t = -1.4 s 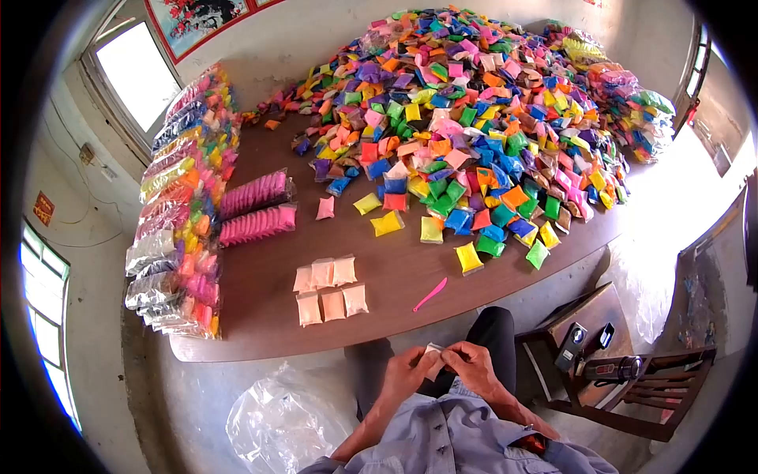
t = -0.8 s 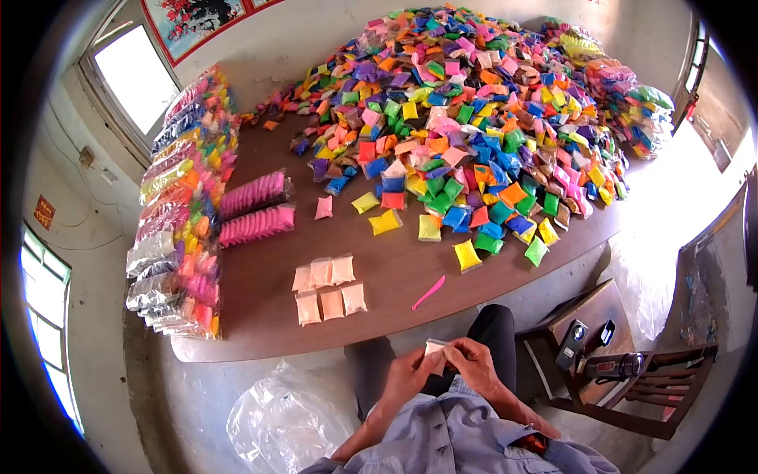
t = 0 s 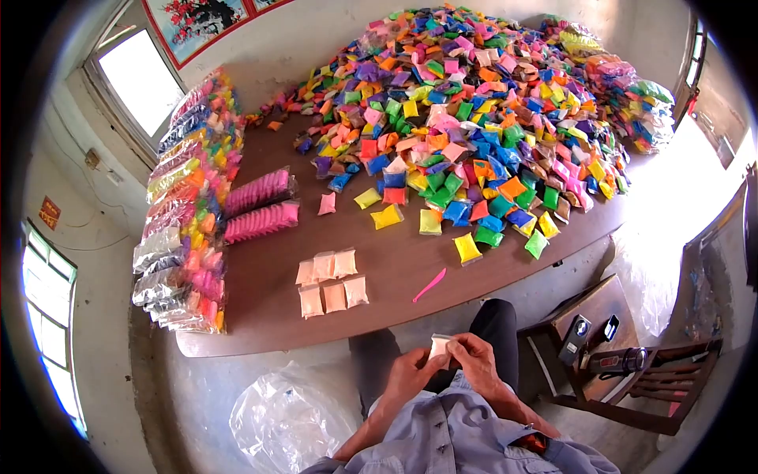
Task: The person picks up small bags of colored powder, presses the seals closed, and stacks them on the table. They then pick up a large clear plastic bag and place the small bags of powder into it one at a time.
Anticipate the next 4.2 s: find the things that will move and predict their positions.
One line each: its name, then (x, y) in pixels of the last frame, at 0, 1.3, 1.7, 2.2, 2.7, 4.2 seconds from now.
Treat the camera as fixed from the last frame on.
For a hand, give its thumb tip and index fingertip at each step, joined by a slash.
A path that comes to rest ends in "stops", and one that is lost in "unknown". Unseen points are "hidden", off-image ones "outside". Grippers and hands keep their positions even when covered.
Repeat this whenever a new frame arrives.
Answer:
small peach powder bag: (439, 348) (465, 353) (468, 351) (465, 353) (475, 338) (404, 347)
left hand: (442, 357)/(436, 359) (392, 373)/(391, 376) (395, 388)/(396, 380) (365, 351)/(366, 344) (280, 293)/(277, 293) (258, 300)/(270, 306)
right hand: (452, 343)/(447, 344) (481, 346)/(476, 345) (483, 346)/(480, 345) (478, 348)/(477, 343) (489, 333)/(488, 329) (409, 331)/(404, 334)

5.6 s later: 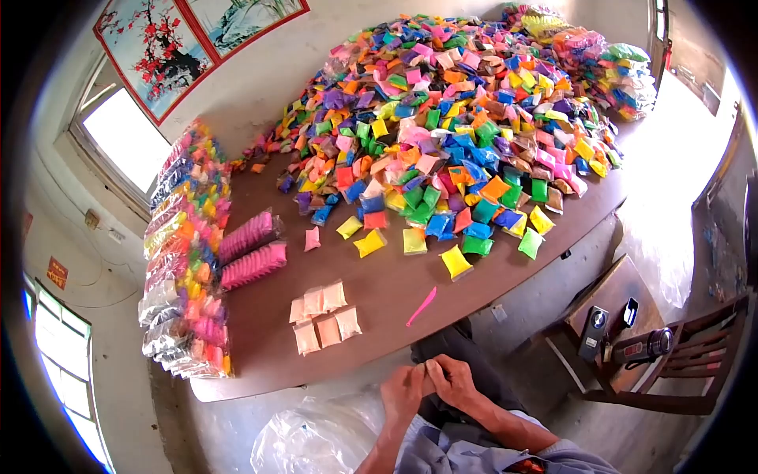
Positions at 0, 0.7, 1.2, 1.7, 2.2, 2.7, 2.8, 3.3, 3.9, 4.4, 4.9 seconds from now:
small peach powder bag: (426, 378) (429, 375) (425, 372) (429, 367) (431, 362) (433, 359) (433, 359) (426, 364) (421, 370) (419, 375) (419, 380)
left hand: (418, 367)/(416, 371) (422, 365)/(418, 374) (424, 369)/(421, 376) (428, 370)/(428, 377) (431, 372)/(431, 381) (431, 373)/(426, 382) (430, 372)/(424, 382) (424, 372)/(422, 376) (417, 372)/(416, 374) (412, 370)/(413, 373) (408, 371)/(410, 371)
right hand: (430, 363)/(429, 366) (432, 362)/(432, 365) (435, 358)/(433, 364) (439, 356)/(435, 363) (442, 352)/(436, 361) (440, 353)/(436, 356) (440, 353)/(436, 356) (431, 361)/(429, 359) (428, 365)/(428, 363) (425, 368)/(426, 365) (424, 370)/(424, 369)

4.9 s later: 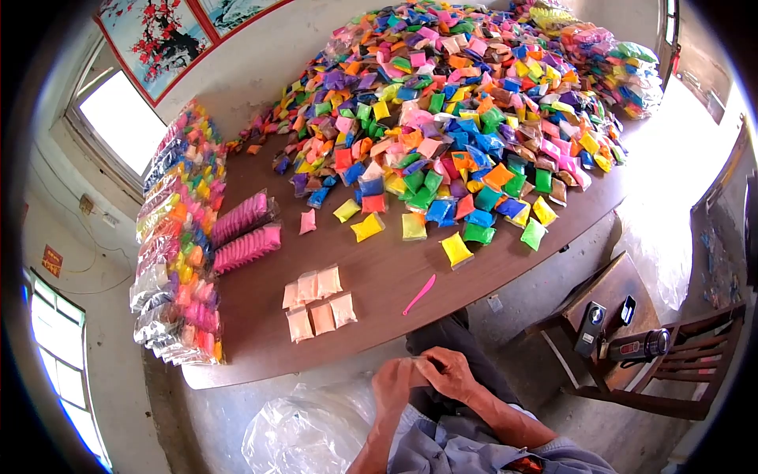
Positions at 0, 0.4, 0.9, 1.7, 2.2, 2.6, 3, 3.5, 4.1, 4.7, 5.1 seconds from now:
small peach powder bag: (416, 371) (415, 373) (417, 370) (432, 351) (469, 302) (449, 292) stops
pink plastic knife tool: (419, 294) (419, 294) (419, 294) (419, 294) (421, 292) (409, 295) (408, 297) (409, 297) (427, 281) (438, 273) (426, 280)
left hand: (405, 362)/(406, 362) (403, 362)/(405, 364) (399, 363)/(405, 365) (426, 351)/(422, 357) (414, 303)/(408, 301) (400, 303)/(398, 305) (401, 311)/(398, 309) (404, 303)/(403, 299) (423, 283)/(420, 285) (435, 273)/(432, 274) (423, 284)/(420, 285)
right hand: (421, 361)/(421, 360) (423, 361)/(422, 359) (426, 357)/(425, 356) (443, 342)/(439, 347) (479, 291)/(480, 291) (459, 285)/(462, 276) (454, 306)/(456, 287) (458, 310)/(453, 295) (458, 304)/(454, 294) stops

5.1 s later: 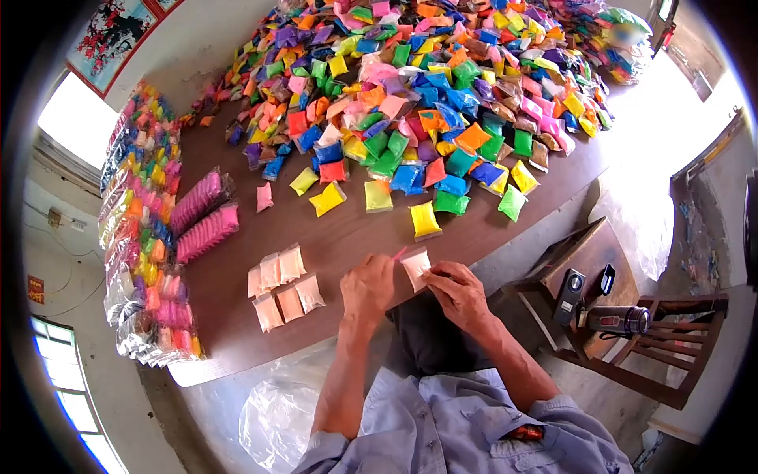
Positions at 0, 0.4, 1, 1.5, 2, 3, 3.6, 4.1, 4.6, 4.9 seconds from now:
small peach powder bag: (417, 269) (416, 270) (416, 268) (418, 268) (414, 271) (415, 268) (409, 271) (396, 268) (302, 303) (286, 303)
pink plastic knife tool: (394, 257) (397, 260) (406, 278) (388, 266) (394, 269) (390, 273) (306, 306) (218, 318) stops
left hand: (392, 264)/(388, 265) (390, 266)/(387, 266) (410, 279)/(406, 280) (384, 272)/(381, 272) (390, 276)/(387, 278) (388, 282)/(384, 283) (310, 310)/(309, 310) (225, 323)/(228, 326) stops
right hand: (433, 284)/(428, 278) (433, 284)/(427, 278) (433, 286)/(428, 279) (430, 288)/(427, 278) (428, 281)/(424, 273) (420, 277)/(424, 262) (412, 287)/(415, 269) (393, 286)/(392, 269) (303, 314)/(290, 304) (287, 315)/(276, 306)

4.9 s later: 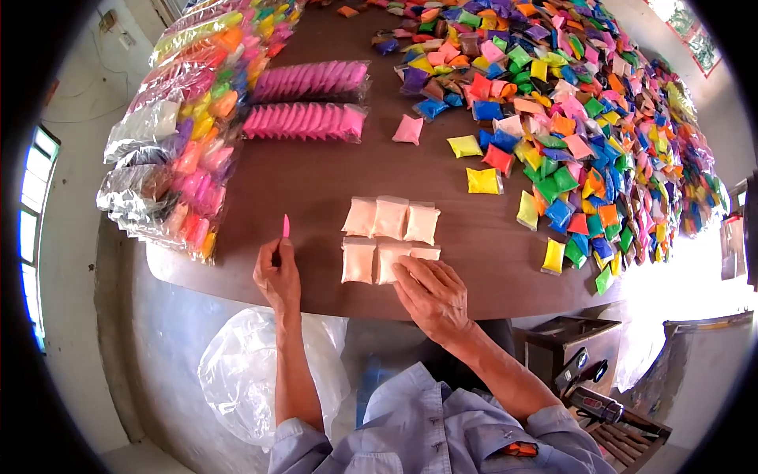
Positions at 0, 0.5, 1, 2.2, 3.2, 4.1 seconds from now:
pink plastic knife tool: (285, 232) (285, 233) (285, 234) (293, 237) (318, 269) (318, 269)
small peach powder bag: (509, 126) (509, 126) (509, 126) (533, 266) (526, 318) (541, 358)
left hand: (283, 241)/(282, 245) (283, 242)/(281, 243) (282, 242)/(282, 244) (289, 244)/(288, 244) (412, 306)/(408, 302) (546, 358)/(548, 353)
right hand: (402, 282)/(401, 268) (398, 290)/(399, 272) (526, 185)/(527, 174) (536, 268)/(530, 254) (536, 318)/(529, 323) (545, 363)/(540, 360)

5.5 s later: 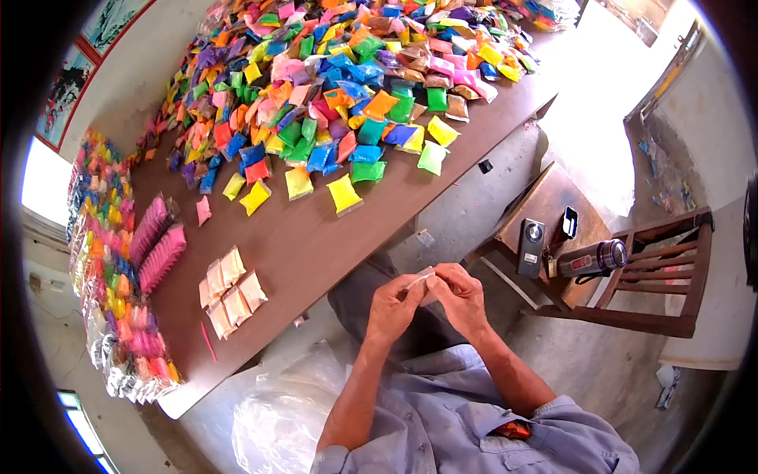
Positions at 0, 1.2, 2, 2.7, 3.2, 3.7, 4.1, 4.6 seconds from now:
small peach powder bag: (425, 286) (437, 273) (465, 266) (428, 286) (449, 278) (424, 290) (381, 327) (385, 323)
left hand: (422, 283)/(426, 278) (353, 286)/(402, 267) (424, 311)/(415, 287) (407, 342)/(395, 316) (354, 365)/(338, 347) (339, 361)/(325, 351) (365, 320)/(367, 315) (373, 313)/(378, 313)
right hand: (432, 280)/(428, 272) (444, 253)/(427, 254) (473, 244)/(455, 244) (441, 270)/(434, 277) (463, 262)/(457, 271) (435, 277)/(430, 273) (386, 315)/(378, 311) (389, 306)/(385, 307)

